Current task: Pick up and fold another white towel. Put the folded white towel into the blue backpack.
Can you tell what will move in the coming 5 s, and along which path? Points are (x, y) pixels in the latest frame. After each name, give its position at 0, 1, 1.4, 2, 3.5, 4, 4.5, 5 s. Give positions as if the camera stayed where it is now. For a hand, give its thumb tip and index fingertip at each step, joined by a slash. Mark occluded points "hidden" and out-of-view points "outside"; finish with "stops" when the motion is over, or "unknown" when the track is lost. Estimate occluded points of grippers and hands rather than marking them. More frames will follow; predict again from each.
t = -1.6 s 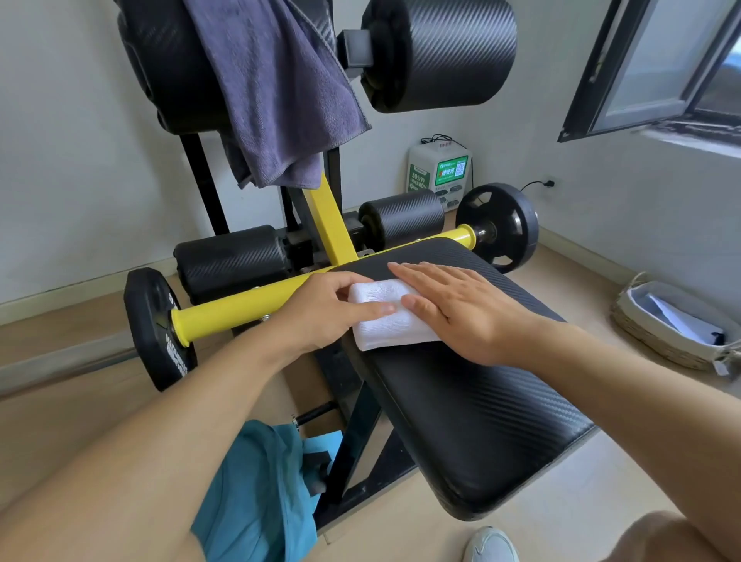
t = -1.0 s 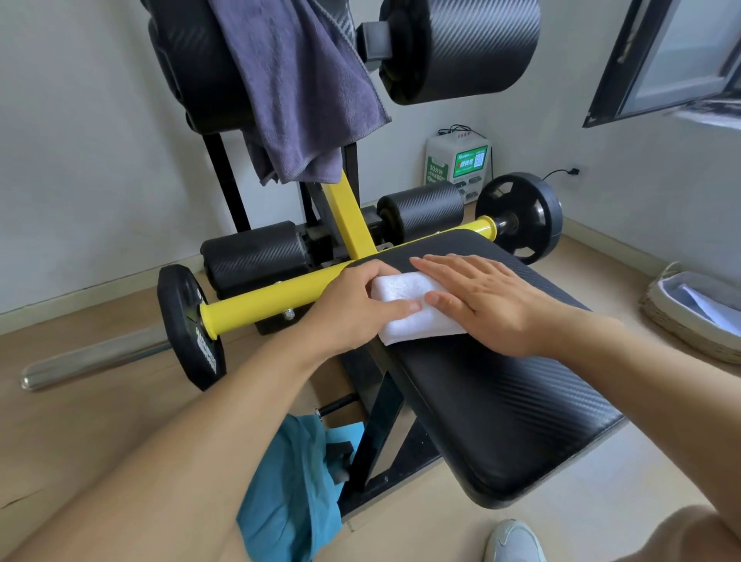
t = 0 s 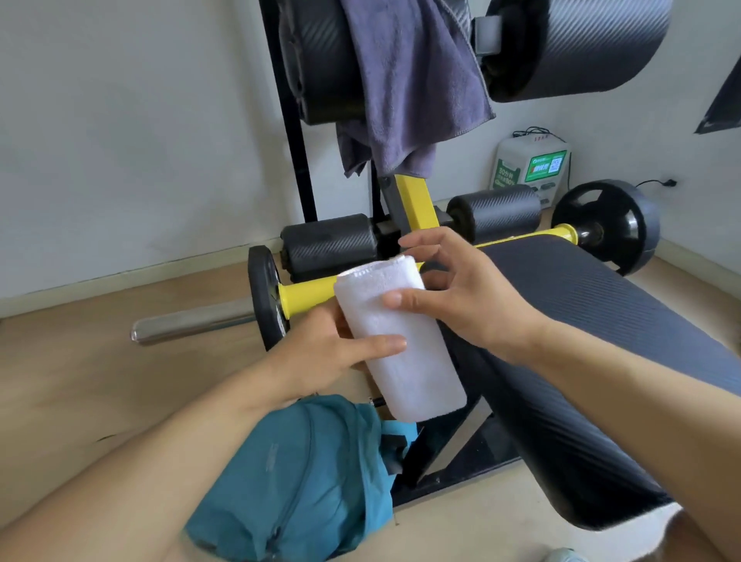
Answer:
white towel: (401, 338) (349, 426) (373, 448) (367, 449) (354, 449) hidden hidden hidden
blue backpack: (301, 477) (292, 490) (279, 466) (285, 463) (285, 459) (283, 459) (283, 458) (282, 511)
left hand: (403, 343)/(396, 306) (302, 446)/(303, 432) (344, 515)/(337, 460) (278, 410)/(277, 444) (357, 464)/(340, 469) (343, 466)/(338, 452) (360, 448)/(350, 463) (340, 358)/(353, 386)
right hand: (387, 297)/(400, 244) (350, 413)/(361, 404) (376, 439)/(394, 431) (371, 445)/(385, 430) (375, 491)/(382, 469) (390, 475)/(392, 482) (401, 457)/(402, 482) (377, 368)/(370, 367)

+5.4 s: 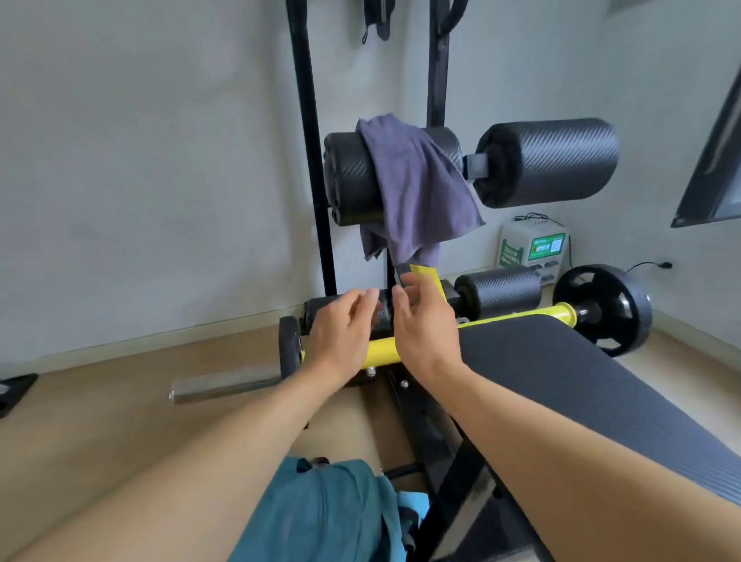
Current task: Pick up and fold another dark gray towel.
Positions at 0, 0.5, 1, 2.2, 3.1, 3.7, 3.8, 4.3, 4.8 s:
dark purple-gray towel: (417, 191) (413, 187) (413, 219) (441, 423) (398, 428) (424, 382) (411, 390) (359, 413) (395, 416)
left hand: (373, 290)/(381, 317) (416, 244)/(422, 257) (395, 274)/(438, 240) (435, 370)/(403, 367) (407, 377)/(400, 388) (391, 361)/(389, 383) (383, 349)/(392, 367) (372, 365)/(385, 335) (376, 346)/(368, 318)
right hand: (400, 284)/(401, 275) (451, 207)/(465, 216) (444, 297)/(456, 313) (423, 344)/(423, 342) (403, 400)/(396, 402) (487, 308)/(498, 289) (455, 321)/(461, 299) (401, 357)/(377, 336) (384, 356)/(395, 360)

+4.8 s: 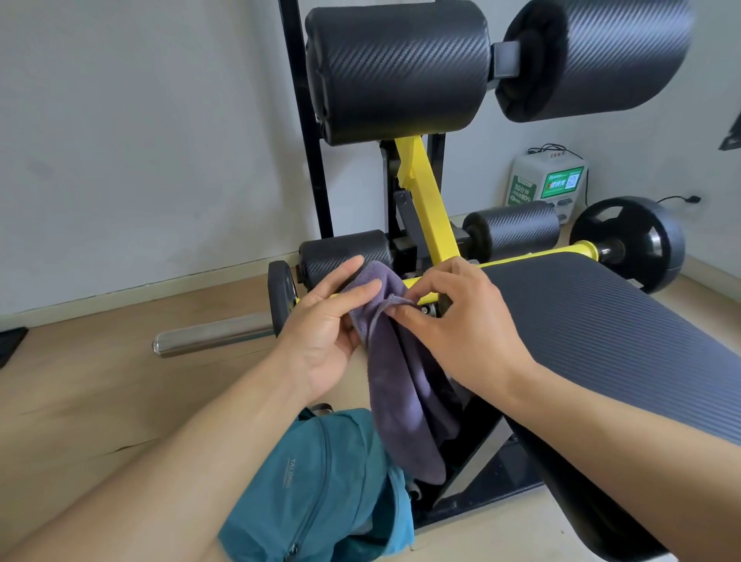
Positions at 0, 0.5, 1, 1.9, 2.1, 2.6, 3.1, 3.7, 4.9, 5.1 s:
dark purple-gray towel: (403, 371) (384, 379) (393, 388) (416, 410) (419, 409) (420, 417) (351, 370) (338, 339) (369, 348) (375, 362)
left hand: (380, 290)/(368, 258) (374, 280)/(383, 292) (365, 288)/(369, 290) (379, 309)/(405, 311) (381, 304)/(404, 310) (394, 312)/(408, 318) (274, 264)/(289, 274) (241, 262)/(258, 274) (250, 269)/(260, 270) (258, 279)/(267, 283)
right hand: (390, 302)/(403, 307) (402, 293)/(417, 303) (400, 316)/(402, 324) (390, 309)/(405, 316) (393, 306)/(413, 313) (390, 313)/(414, 317) (409, 352)/(383, 333) (412, 282)/(407, 290) (424, 300)/(449, 303) (451, 278)/(459, 292)

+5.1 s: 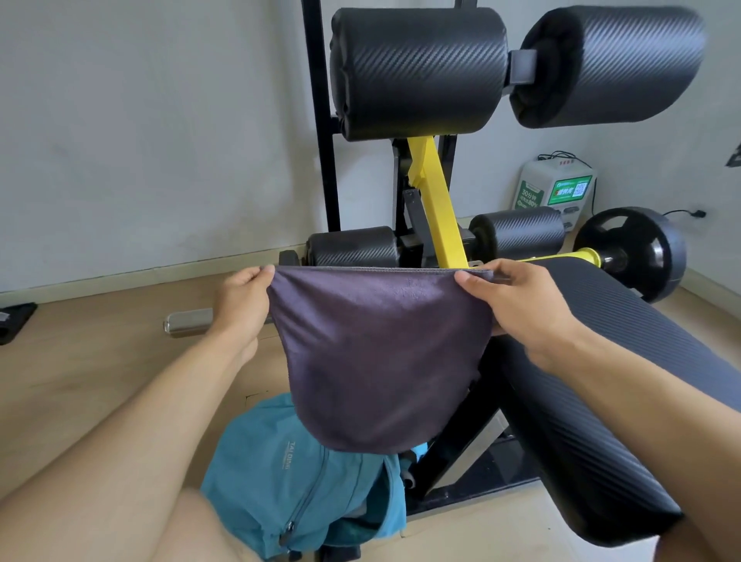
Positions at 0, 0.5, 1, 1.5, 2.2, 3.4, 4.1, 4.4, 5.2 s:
dark purple-gray towel: (380, 350) (382, 366) (392, 390) (403, 390) (428, 361) (426, 373) (557, 311) (608, 350) (628, 338)
left hand: (271, 266)/(279, 270) (353, 277)/(364, 288) (378, 288)/(391, 294) (402, 297)/(410, 297) (374, 300)/(376, 297) (433, 378)/(419, 340) (429, 285)/(427, 303) (474, 288)/(467, 307) (445, 345)/(470, 347)
right hand: (458, 273)/(464, 287) (422, 292)/(434, 301) (398, 320)/(395, 290) (402, 300)/(417, 297) (419, 309)/(464, 289) (440, 270)/(434, 267) outside/(735, 258) (733, 305)/outside (512, 333)/(497, 292)

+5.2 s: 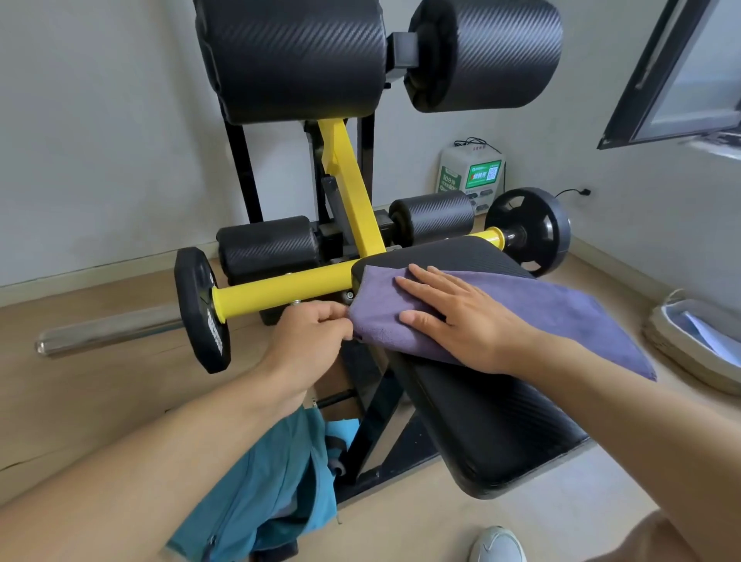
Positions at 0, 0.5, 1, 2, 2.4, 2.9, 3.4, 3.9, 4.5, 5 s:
dark purple-gray towel: (504, 307) (499, 307) (494, 310) (483, 321) (478, 302) (466, 303) (460, 300) (455, 294) (450, 298) (465, 304)
left hand: (346, 332)/(367, 331) (345, 299)/(363, 315) (351, 321)/(356, 296) (380, 276)/(380, 302) (374, 258)/(365, 265) (326, 302)/(337, 302) (373, 313)/(361, 316) (373, 310)/(371, 302) (370, 311)/(350, 313) (386, 294)/(384, 315)
right hand: (405, 314)/(396, 274) (417, 304)/(407, 267) (419, 307)/(410, 271) (553, 283)/(566, 310) (560, 272)/(587, 272) (631, 327)/(600, 325) (440, 326)/(439, 304) (427, 320)/(420, 311) (463, 289)/(455, 296) (547, 279)/(570, 320)

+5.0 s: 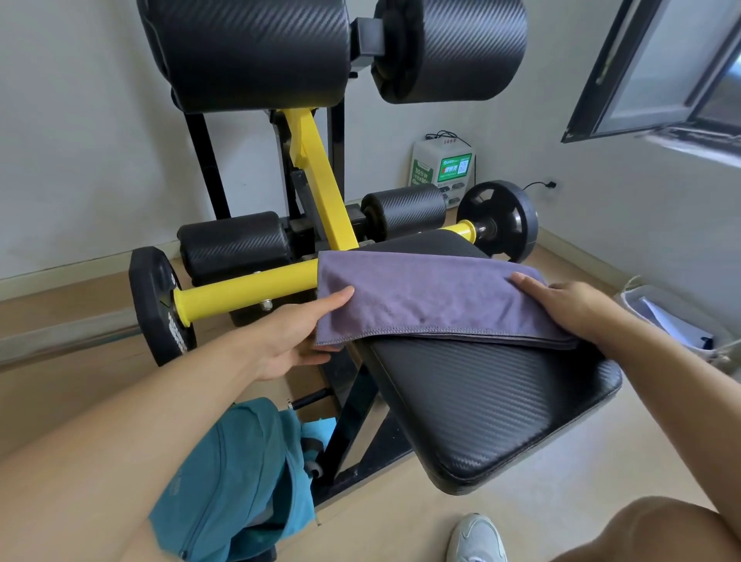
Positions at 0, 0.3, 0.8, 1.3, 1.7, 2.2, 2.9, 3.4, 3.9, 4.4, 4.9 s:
dark purple-gray towel: (438, 299) (445, 293) (474, 311) (472, 310) (481, 309) (468, 307) (462, 307) (510, 307) (483, 306) (417, 315) (418, 307)
left hand: (357, 292)/(357, 313) (351, 276)/(348, 291) (358, 251)/(344, 274) (385, 280)/(392, 254) (464, 328)/(463, 286) (551, 354)/(569, 317) (549, 306)/(546, 277) (524, 292)/(503, 258) (443, 267)/(430, 235) (338, 253)/(345, 256) (360, 264)/(360, 268)
right hand: (516, 271)/(539, 310) (527, 269)/(531, 281) (562, 270)/(562, 289) (550, 286)/(550, 305) (566, 310)/(561, 327) (591, 316)/(594, 340) (570, 309)/(577, 323) (608, 262)/(586, 251) (533, 229)/(533, 229) (382, 265)/(390, 254) (412, 231)/(413, 223)

